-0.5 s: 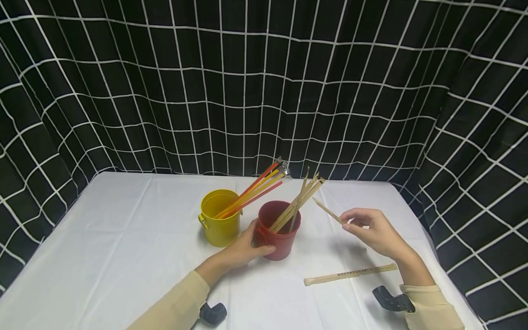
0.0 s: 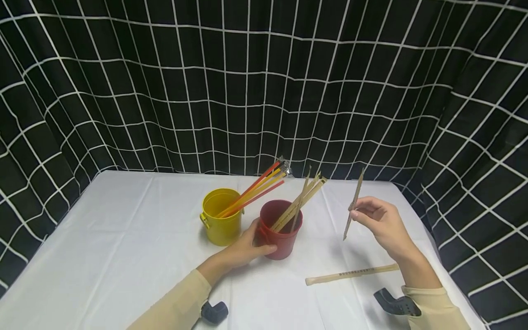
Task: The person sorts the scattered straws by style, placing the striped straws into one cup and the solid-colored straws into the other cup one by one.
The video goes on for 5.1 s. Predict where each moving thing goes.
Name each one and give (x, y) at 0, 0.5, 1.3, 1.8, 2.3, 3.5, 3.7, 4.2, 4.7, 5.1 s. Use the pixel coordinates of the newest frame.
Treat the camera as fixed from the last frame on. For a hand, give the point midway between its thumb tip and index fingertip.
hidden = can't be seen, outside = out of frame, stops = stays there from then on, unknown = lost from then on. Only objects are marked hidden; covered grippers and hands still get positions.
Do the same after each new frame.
paper-wrapped tan straw: (354, 204) (364, 198) (369, 200) (339, 210) (327, 213) (301, 219) stops
right hand: (354, 208) (361, 200) (361, 200) (334, 210) (327, 213) (319, 209) (323, 210) (331, 212) (333, 219) (333, 221)

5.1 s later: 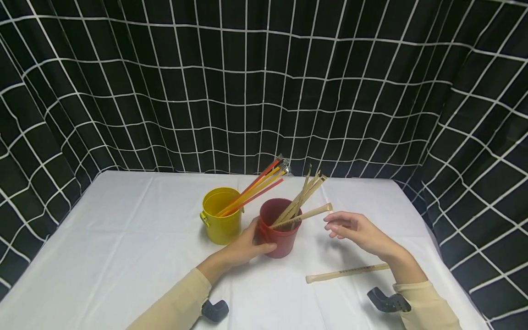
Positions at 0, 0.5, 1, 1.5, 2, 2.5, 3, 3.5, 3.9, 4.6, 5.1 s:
paper-wrapped tan straw: (352, 271) (352, 271) (352, 271) (353, 273) (355, 261) (353, 249) (352, 238) (363, 225) (364, 216) (329, 208) (340, 195)
right hand: (333, 219) (339, 234) (348, 259) (350, 264) (350, 253) (352, 240) (352, 231) (361, 217) (361, 213) (330, 205) (344, 190)

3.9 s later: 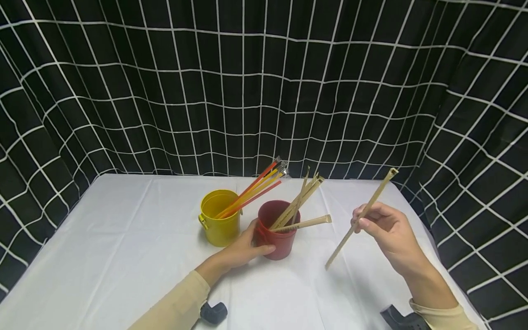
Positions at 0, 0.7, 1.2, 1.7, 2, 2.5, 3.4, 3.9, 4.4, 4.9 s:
paper-wrapped tan straw: (361, 217) (326, 209) (337, 196) (339, 194) (332, 196) (313, 206) (309, 207) (307, 210) stops
right hand: (358, 214) (328, 206) (341, 191) (346, 187) (335, 193) (317, 203) (313, 208) (309, 212) stops

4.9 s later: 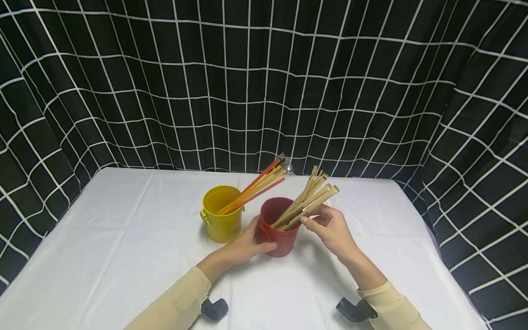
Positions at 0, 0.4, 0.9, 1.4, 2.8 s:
right hand: (309, 211) (310, 212) (314, 219) (322, 218) (338, 197)

